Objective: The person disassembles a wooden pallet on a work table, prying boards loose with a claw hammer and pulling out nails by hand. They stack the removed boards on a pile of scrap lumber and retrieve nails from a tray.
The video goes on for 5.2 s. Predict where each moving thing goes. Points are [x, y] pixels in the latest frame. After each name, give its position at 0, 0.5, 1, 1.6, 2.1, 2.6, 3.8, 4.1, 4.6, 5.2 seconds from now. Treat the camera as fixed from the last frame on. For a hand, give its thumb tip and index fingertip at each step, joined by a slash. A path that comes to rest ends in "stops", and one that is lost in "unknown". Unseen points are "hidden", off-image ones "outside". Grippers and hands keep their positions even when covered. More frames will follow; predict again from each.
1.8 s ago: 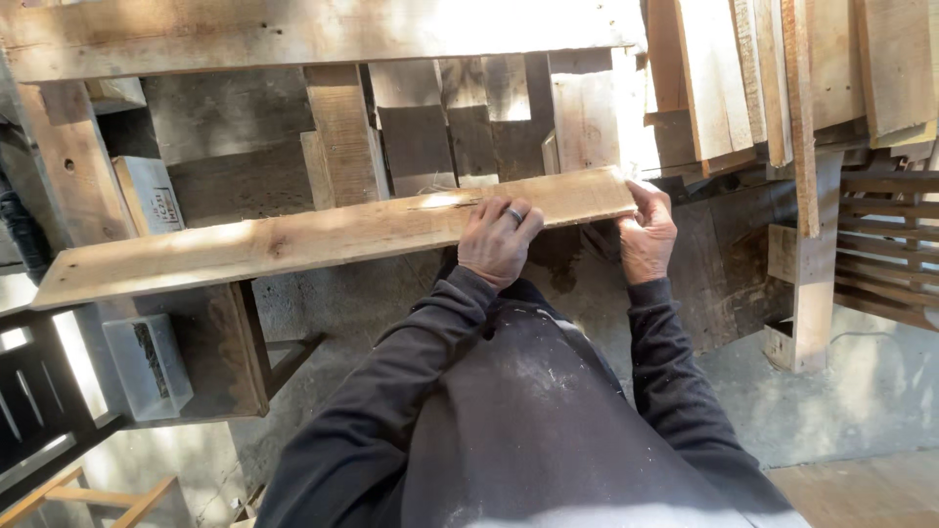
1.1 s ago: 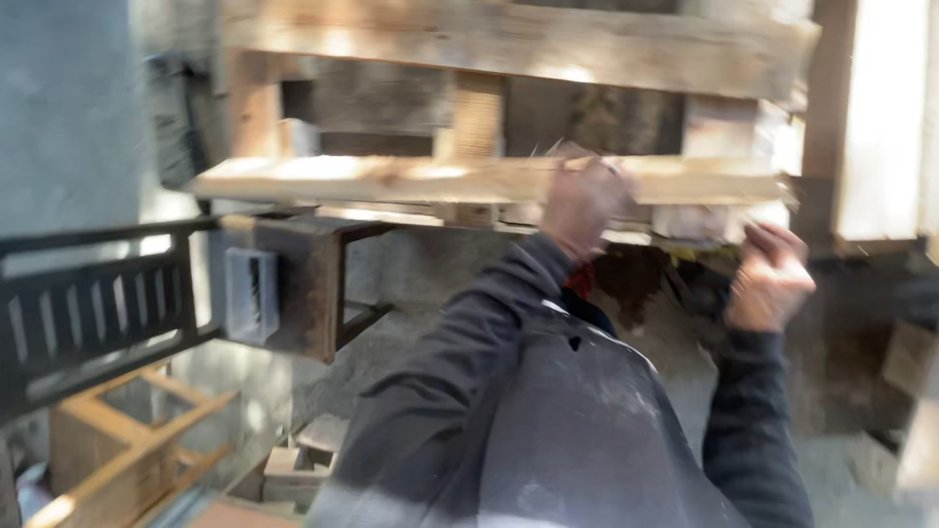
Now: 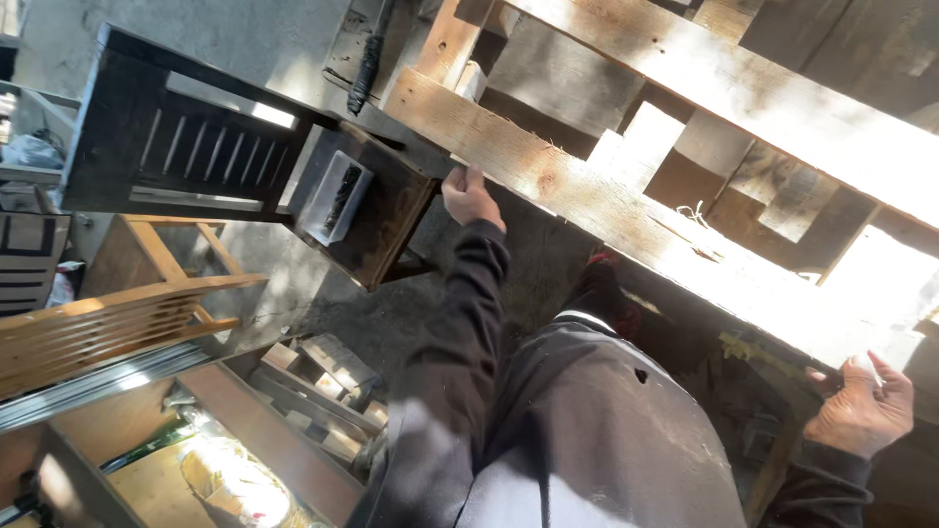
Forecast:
long wooden plank with a knot: [624, 223] [602, 210] [629, 197] [592, 209] [576, 204] [584, 216] [576, 229] [571, 228] [571, 223] [582, 230]
left hand: [476, 149]/[465, 153] [500, 131]/[482, 127] [655, 258]/[667, 206] [746, 348]/[807, 276] [758, 351]/[796, 308] [767, 354]/[796, 321] [751, 364]/[790, 324] [742, 359]/[795, 319] [728, 351]/[783, 316] [730, 354]/[784, 324]
right hand: [855, 360]/[869, 349] outside/[923, 345] [866, 330]/[899, 314] [869, 374]/[868, 360] [844, 370]/[841, 360] [856, 371]/[850, 363] [837, 376]/[843, 359] [748, 374]/[783, 368] [747, 362]/[787, 362] [778, 386]/[793, 378]

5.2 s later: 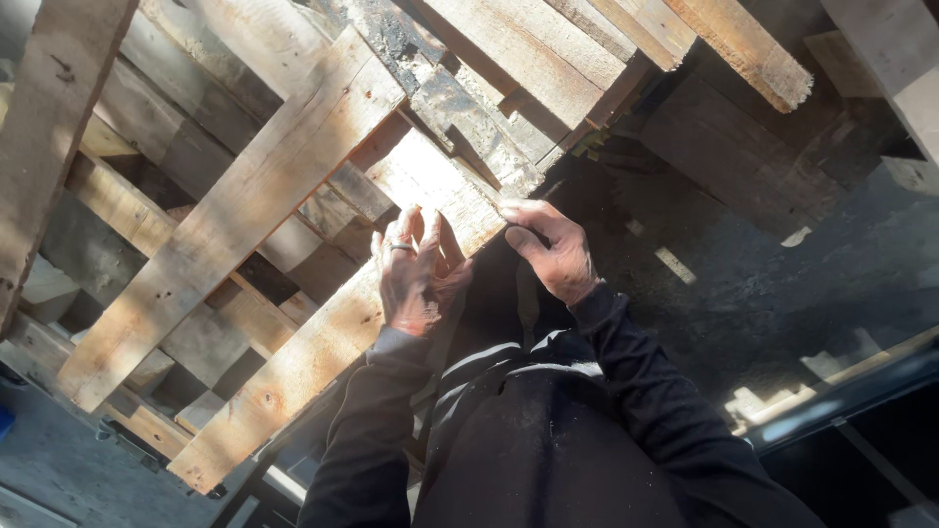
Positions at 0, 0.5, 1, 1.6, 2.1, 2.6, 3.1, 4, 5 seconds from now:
long wooden plank with a knot: [335, 334] [330, 302] [322, 291] [312, 313] [290, 246] stops
left hand: [468, 265]/[441, 215] [477, 212]/[442, 158] [475, 199]/[425, 142] [479, 213]/[425, 154] [477, 332]/[462, 304] [354, 394]/[369, 371] [334, 491]/[340, 478] [318, 482]/[318, 476] [315, 485]/[316, 476]
right hand: [508, 235]/[507, 214] [501, 167]/[507, 157] [486, 155]/[491, 142] [469, 183]/[473, 174] [464, 190]/[475, 207] [369, 389]/[370, 382] [333, 497]/[334, 491] [302, 489]/[299, 488] [305, 482]/[300, 480]

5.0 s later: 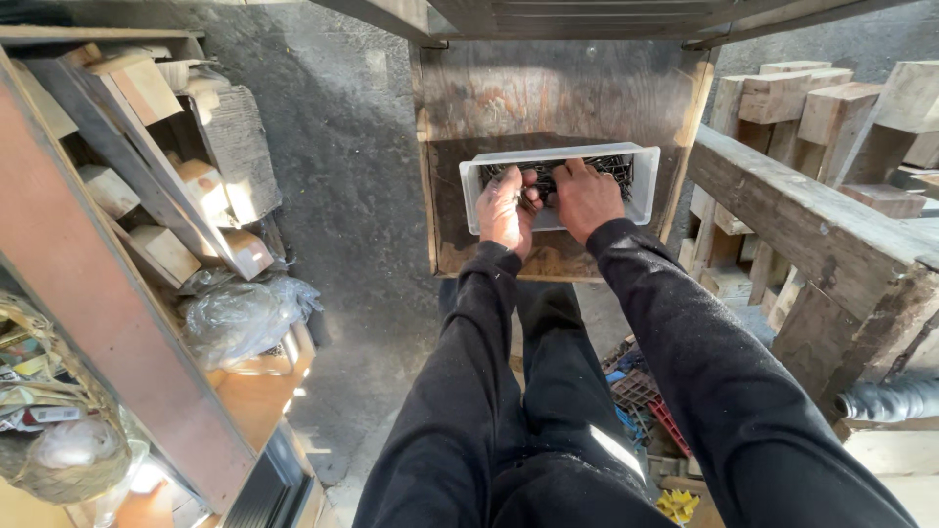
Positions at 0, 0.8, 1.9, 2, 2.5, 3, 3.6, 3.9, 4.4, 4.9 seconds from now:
claw hammer with black grip: [895, 402] [895, 402] [895, 402] [895, 402] [895, 402] [895, 402] [895, 402] [895, 402] outside outside
handful of dark nails: [525, 192] [523, 199] [525, 199] [525, 194] [526, 193] [583, 240] [718, 458] [776, 422] hidden hidden
left hand: [511, 159]/[518, 159] [520, 166]/[526, 159] [525, 170]/[534, 155] [519, 156]/[537, 158] [512, 141]/[540, 162] [591, 190]/[603, 223] [744, 446]/[749, 444] [817, 401]/[803, 407] [637, 412]/[640, 410] [672, 508]/[668, 500]
right hand: [540, 186]/[548, 165] [576, 184]/[576, 178] [537, 208]/[543, 198] [549, 205]/[549, 200] [535, 211]/[540, 192] [592, 274]/[617, 250] [769, 448]/[750, 438] [757, 372]/[741, 354] outside outside

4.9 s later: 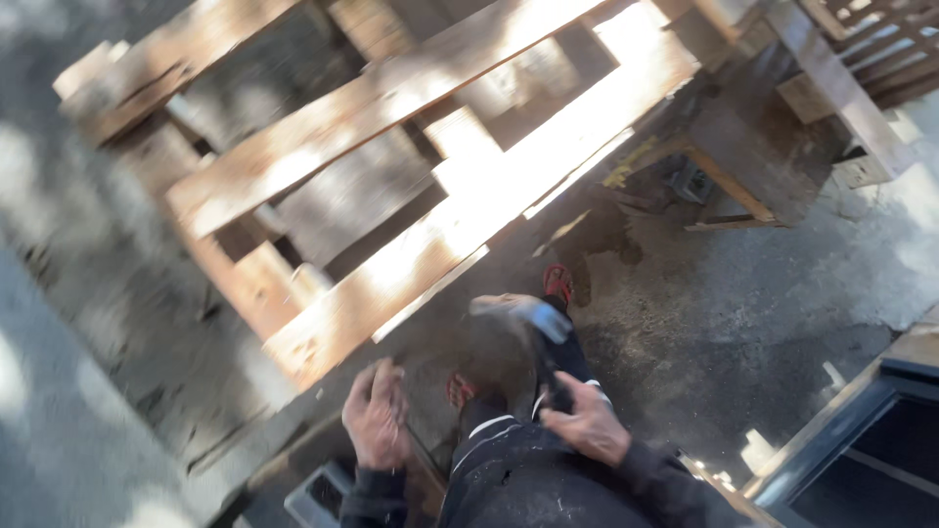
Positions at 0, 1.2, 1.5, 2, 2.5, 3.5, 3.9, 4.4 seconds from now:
claw hammer with black grip: [546, 359] [655, 209] [716, 194] [687, 174] [677, 177] [715, 149] [727, 129] outside
left hand: [390, 370]/[394, 364] [603, 116]/[598, 117] [646, 98]/[649, 90] [639, 109]/[641, 106] [635, 111]/[645, 105] [670, 82]/[662, 74] [677, 88]/[670, 83] [630, 66]/[631, 55]
right hand: [538, 410]/[539, 394] [652, 240]/[648, 250] [697, 227]/[680, 245] [679, 190]/[659, 194] [671, 188]/[645, 192] [707, 184]/[705, 206] [727, 171]/[725, 193] [832, 119]/[812, 121]

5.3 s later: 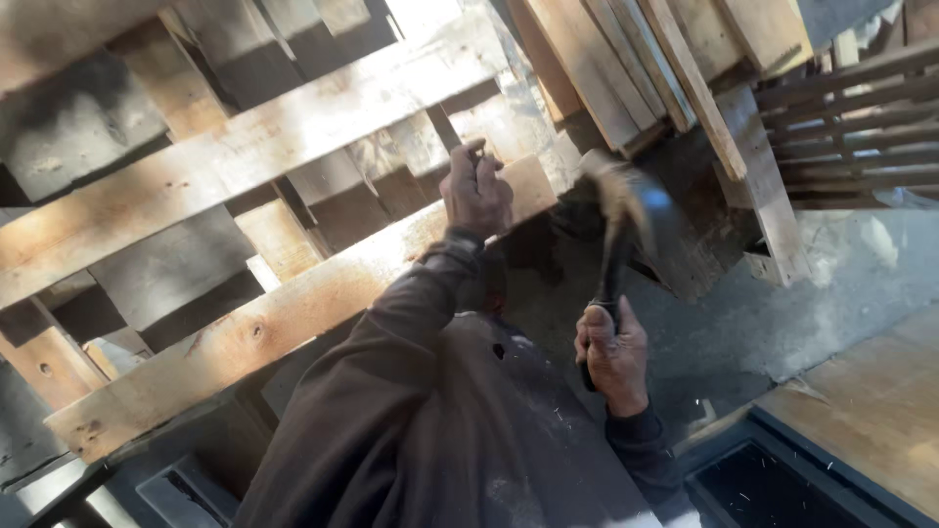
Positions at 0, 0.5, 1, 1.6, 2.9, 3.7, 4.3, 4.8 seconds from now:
claw hammer with black grip: [612, 264] [554, 244] [413, 281] [267, 345] [125, 377] [62, 389] [113, 422] [150, 441]
handful of dark nails: hidden [449, 237] [305, 359] [124, 429] hidden hidden [112, 524] hidden
left hand: [484, 154]/[481, 142] [435, 204]/[450, 199] [274, 344]/[281, 333] [88, 406]/[110, 391] [87, 368]/[69, 369] [31, 499]/[10, 507] [84, 501]/[92, 503] [194, 445]/[222, 462]
right hand: [588, 309]/[578, 309] [546, 280]/[549, 290] [418, 311]/[434, 318] [286, 384]/[304, 382] [159, 411]/[193, 393] [118, 472]/[114, 450] [158, 490]/[151, 472] [178, 493]/[184, 471]

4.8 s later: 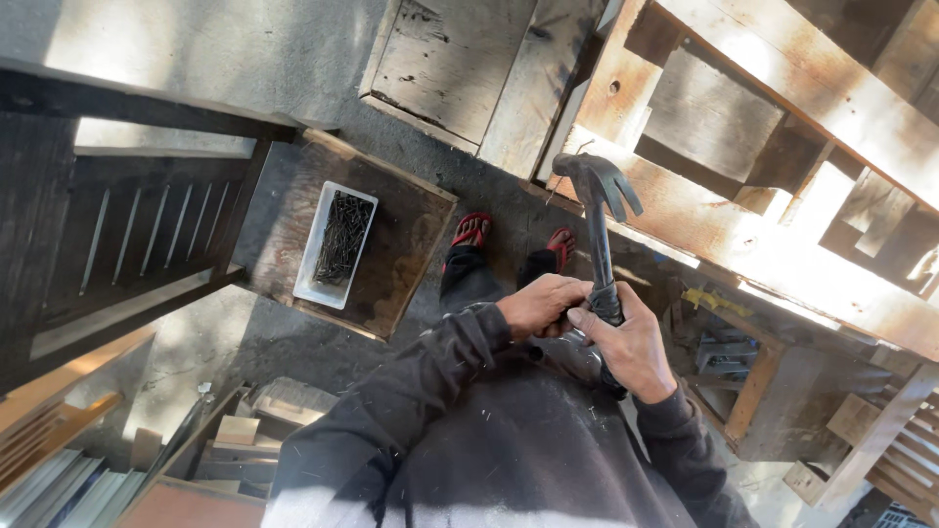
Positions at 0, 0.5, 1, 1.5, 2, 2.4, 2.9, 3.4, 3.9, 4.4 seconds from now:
claw hammer with black grip: [600, 257] [623, 342] [601, 318] [631, 169] [579, 269] [589, 283] [597, 298] [580, 322] [610, 281] [643, 272]
left hand: [590, 284]/[583, 315] [557, 215]/[543, 139] [531, 210]/[551, 124] [523, 210]/[545, 124] [538, 221]/[534, 142] [550, 198]/[540, 190] [547, 192]/[534, 177] [566, 148]/[572, 129] [576, 148]/[583, 129] [572, 143]/[559, 115]
right hand: [576, 313]/[587, 300] [608, 375]/[609, 374] [577, 342]/[577, 344] [583, 229]/[583, 228] [582, 236]/[585, 241] [572, 301]/[575, 306] [576, 310]/[577, 315] [606, 361]/[622, 342] [648, 311]/[657, 277] [686, 309]/[686, 283]

